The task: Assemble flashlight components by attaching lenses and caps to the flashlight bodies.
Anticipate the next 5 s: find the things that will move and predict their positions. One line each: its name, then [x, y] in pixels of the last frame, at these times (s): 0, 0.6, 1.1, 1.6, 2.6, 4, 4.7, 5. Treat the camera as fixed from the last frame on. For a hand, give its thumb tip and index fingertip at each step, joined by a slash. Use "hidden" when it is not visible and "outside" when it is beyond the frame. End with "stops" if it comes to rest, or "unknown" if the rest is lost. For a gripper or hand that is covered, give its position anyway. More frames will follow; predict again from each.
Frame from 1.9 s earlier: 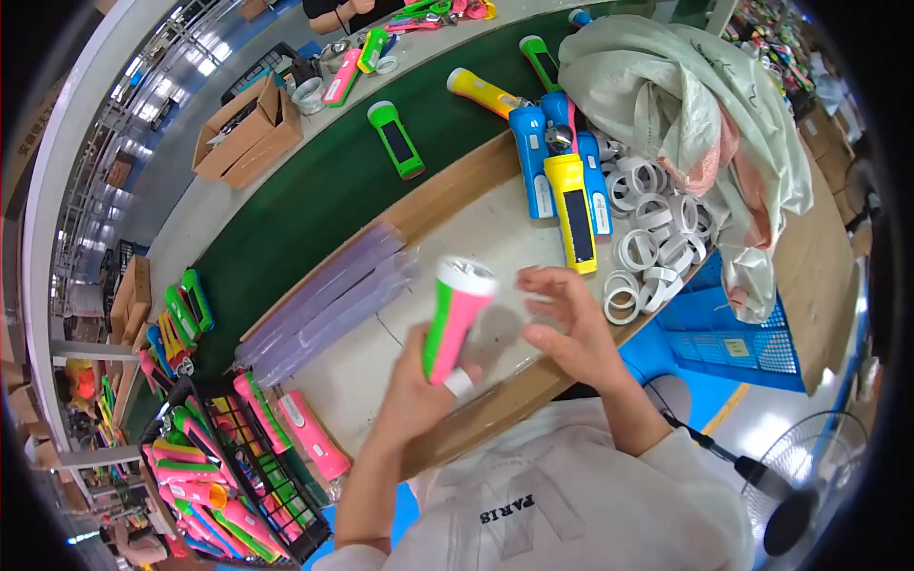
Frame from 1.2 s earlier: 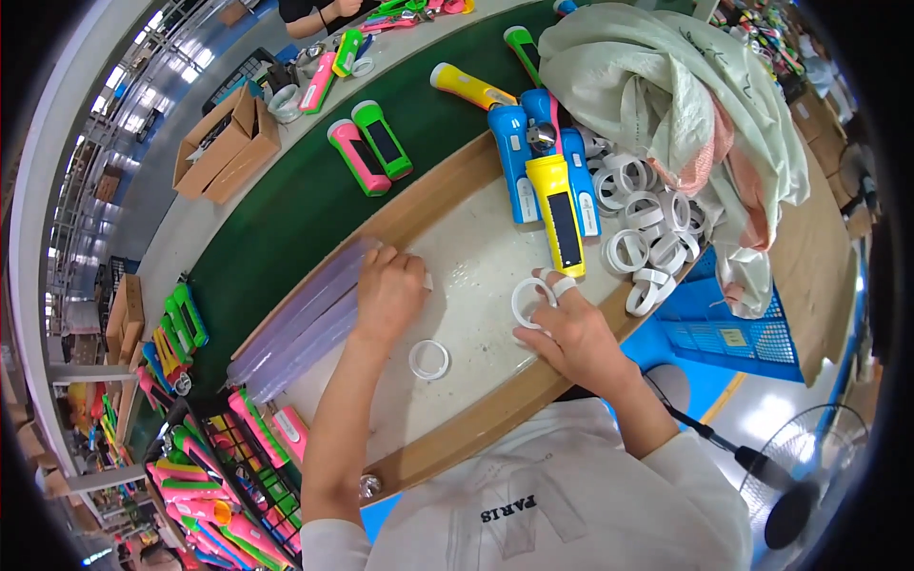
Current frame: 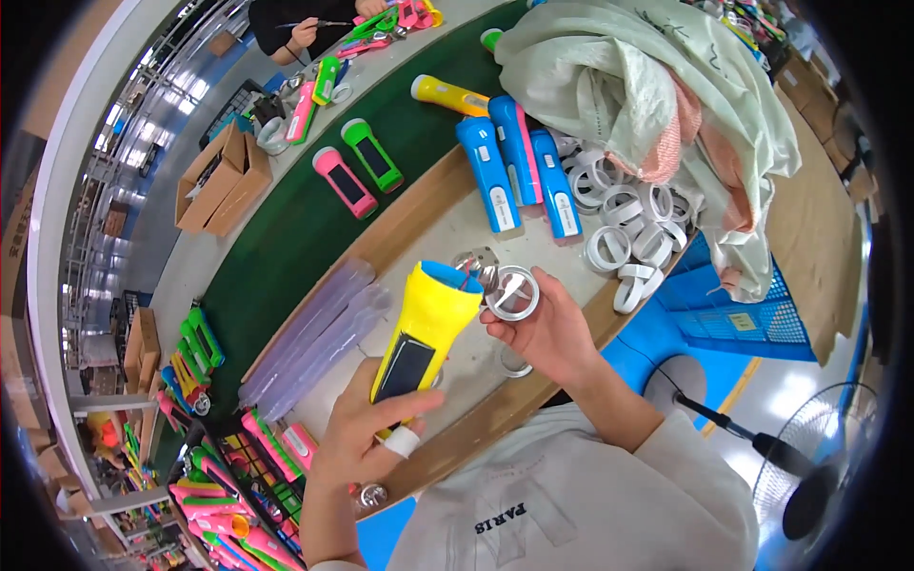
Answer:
yellow and blue flashlight: [421, 340] [403, 398] [405, 449] [427, 411] [450, 438] [443, 437] [454, 391] [464, 405]
white ring cap: [511, 293] [466, 329] [438, 423] [467, 361] [445, 373] [440, 375] [459, 337] [459, 363]
left hand: [421, 423]/[443, 395] [384, 469]/[420, 425] [401, 495]/[401, 427] [429, 453]/[418, 403] [468, 487]/[504, 449] [463, 500]/[506, 447] [471, 422]/[478, 396] [506, 443]/[487, 413]
right hand: [538, 267]/[502, 281] [486, 299]/[449, 298] [495, 450]/[430, 391] [472, 324]/[433, 347] [467, 359]/[454, 352] [488, 367]/[471, 364] [463, 338]/[455, 316] [466, 382]/[466, 344]

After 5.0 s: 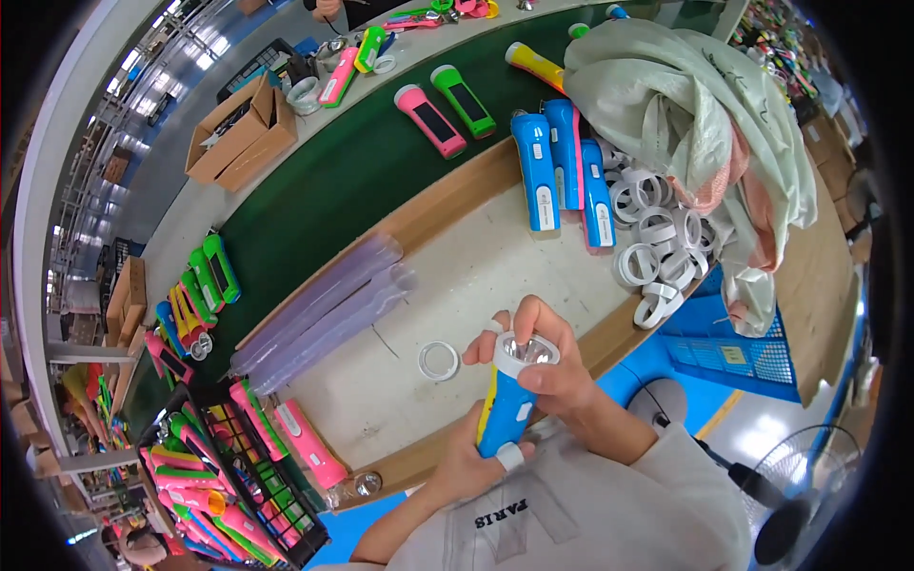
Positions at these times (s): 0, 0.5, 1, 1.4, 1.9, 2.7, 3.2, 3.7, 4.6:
yellow and blue flashlight: [510, 397] [494, 386] [374, 253] [420, 81] stops
yellow and blue flashlight: [536, 171] [536, 171] [536, 171] [536, 171] [536, 171] [478, 344] [466, 400] [450, 416] [462, 406]
white ring cap: [526, 353] [513, 345] [358, 185] [379, 80] stops
white ring cap: [438, 361] [438, 361] [438, 361] [440, 356] [560, 314] [530, 284] [503, 309] [513, 367] [512, 385]
white ring cap: hidden hidden [535, 352] [537, 333] hidden hidden hidden [542, 328] [542, 328]
left hand: [525, 440]/[507, 408] [508, 408]/[482, 383] [348, 275]/[382, 257] [430, 384]/[443, 337] [534, 294]/[529, 243] [429, 430]/[449, 410] [405, 473]/[439, 449] [431, 456]/[401, 395] [429, 441]/[432, 392]
right hand: [515, 374]/[512, 335] [495, 348]/[512, 329] [519, 369]/[531, 336] [523, 363]/[529, 325] [574, 281]/[534, 282] [549, 252]/[512, 258] [517, 282]/[488, 273] [509, 381]/[461, 348] [483, 358]/[458, 371]

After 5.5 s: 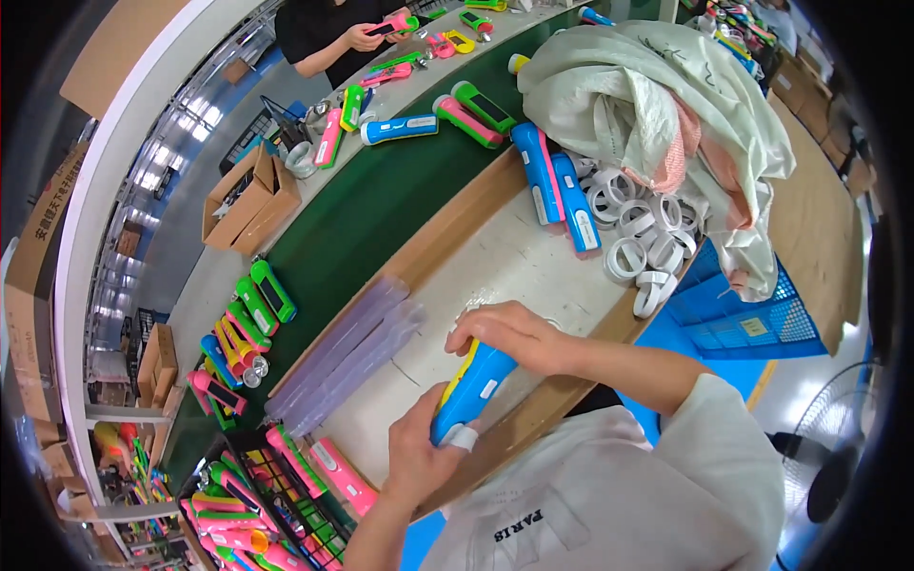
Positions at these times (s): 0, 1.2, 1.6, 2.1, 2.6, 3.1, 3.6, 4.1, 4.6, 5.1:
yellow and blue flashlight: [471, 390] [463, 466] [477, 409] [463, 305] [419, 156] stops
blue and pink flashlight: [538, 173] [538, 173] [538, 173] [538, 173] [539, 167] [533, 262] [533, 262] [523, 264] [448, 367] [450, 371]
white ring cap: hidden [447, 401] [464, 355] [466, 244] [385, 149] stops
white ring cap: [544, 335] [544, 335] [544, 335] [528, 303] [541, 331] [524, 318] [478, 292] [563, 279] [510, 304] [492, 340]
left hand: [478, 424]/[454, 383] [478, 499]/[527, 455] [522, 421]/[509, 398] [443, 318]/[463, 313] [569, 223]/[566, 197] [403, 307]/[407, 286] [460, 291]/[459, 276] [517, 309]/[499, 259] [421, 386]/[445, 359] [431, 417]/[441, 354]
right hand: [476, 325]/[455, 342] [504, 377]/[489, 375] [471, 341]/[480, 334] [513, 311]/[524, 284] [545, 352]/[540, 336] [517, 345]/[514, 305] [480, 320]/[477, 257] [554, 307]/[567, 242] [509, 340]/[509, 264] [499, 376]/[478, 325]

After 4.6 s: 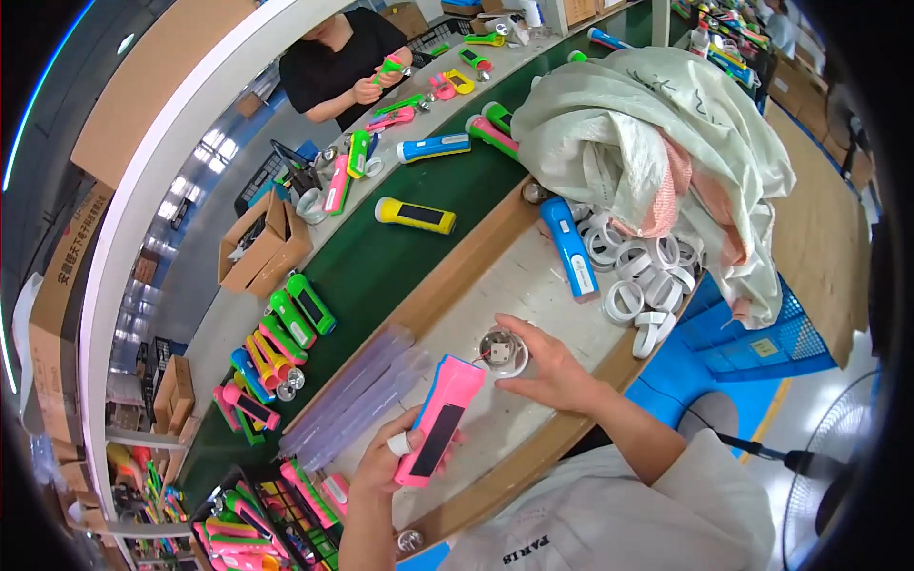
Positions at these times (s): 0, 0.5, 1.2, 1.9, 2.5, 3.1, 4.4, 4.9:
blue and pink flashlight: [440, 420] [445, 421] [470, 423] [465, 510] [480, 411] [472, 465] [452, 420] [457, 439]
white ring cap: [504, 354] [485, 391] [504, 396] [505, 390] [506, 386] [503, 442] [478, 398] [482, 406]
left hand: [419, 434]/[444, 407] [432, 460]/[439, 404] [466, 456]/[468, 413] [470, 532]/[476, 477] [469, 442]/[472, 408] [465, 486]/[470, 451] [429, 456]/[447, 422] [466, 468]/[460, 423]
right hand: [505, 388]/[502, 317] [497, 421]/[475, 375] [484, 374]/[467, 374] [490, 458]/[479, 450] [488, 356]/[471, 378] [487, 426]/[474, 435] [455, 370]/[446, 393] [473, 379]/[456, 398]

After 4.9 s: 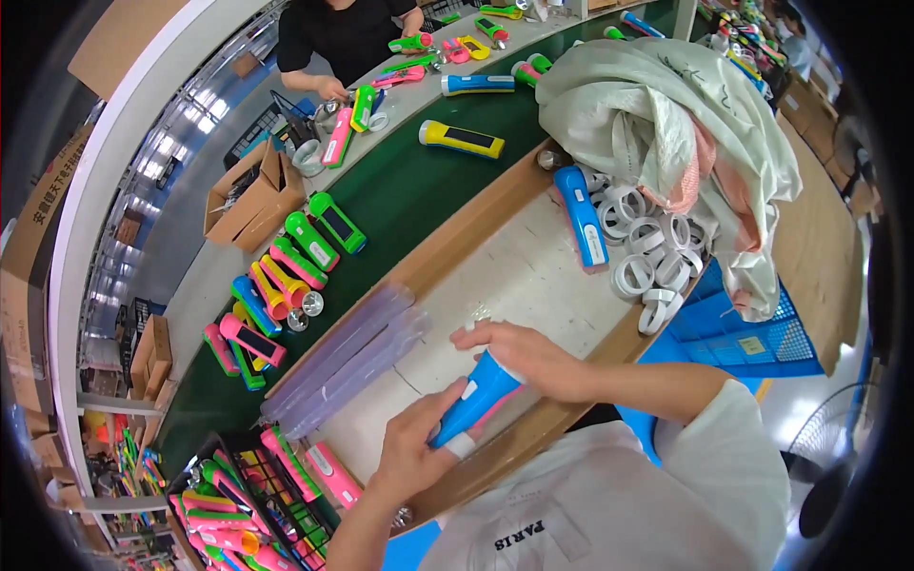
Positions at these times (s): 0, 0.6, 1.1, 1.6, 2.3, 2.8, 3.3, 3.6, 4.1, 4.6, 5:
blue and pink flashlight: [477, 400] [484, 408] [491, 422] [491, 422] [486, 413] [535, 384] [520, 388] [514, 375] [566, 353] [443, 201] [509, 115]
white ring cap: [504, 364] [485, 340] [486, 368] [479, 383] [483, 378] [540, 336] [529, 346] [527, 310] [583, 287] [425, 157] [478, 101]
white ring cap: hidden hidden hidden hidden hidden hidden hidden [641, 272] [641, 272] [633, 276] [572, 290]
left hand: [472, 436]/[473, 384] [442, 403]/[498, 387] [493, 433]/[504, 404] [538, 452]/[524, 421] [520, 437]/[499, 420] [555, 443]/[547, 414] [537, 426]/[511, 403] [471, 385]/[529, 387] [500, 360]/[559, 374] [446, 223]/[413, 207] [419, 339]/[422, 329]
right hand: [491, 335]/[468, 357] [498, 320]/[460, 322] [491, 347]/[466, 334] [506, 369]/[488, 359] [490, 370]/[499, 359] [552, 352]/[531, 332] [527, 352]/[532, 345] [559, 307]/[533, 305] [571, 301]/[536, 286] [626, 300]/[634, 278] [569, 325]/[576, 313]

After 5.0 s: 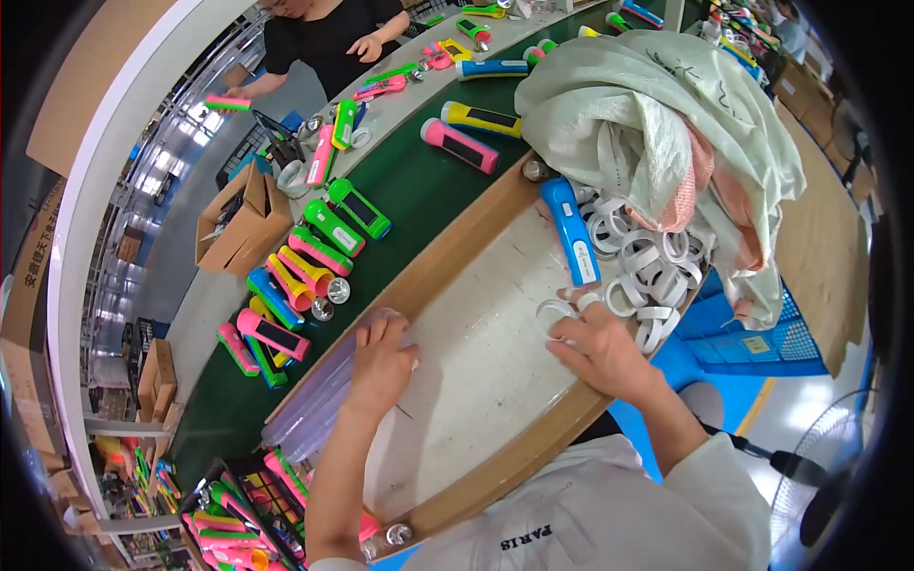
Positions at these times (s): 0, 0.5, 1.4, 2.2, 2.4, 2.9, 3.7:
blue and pink flashlight: [570, 233] [570, 233] [455, 418] [448, 522] [470, 435] [476, 419] [476, 412]
white ring cap: [556, 320] [573, 323] [515, 350] [507, 392] [505, 402] [515, 390] [503, 379]
left hand: [410, 363]/[413, 353] [530, 272]/[528, 254] [405, 483]/[413, 429] [426, 545]/[431, 489] [449, 481]/[457, 448] [429, 465]/[459, 439] [454, 452]/[461, 425]
right hand: [557, 349]/[563, 337] [559, 357]/[572, 292] [504, 374]/[516, 300] [507, 528]/[470, 510] [485, 368]/[466, 387] [488, 348]/[471, 383] [484, 343]/[474, 372]

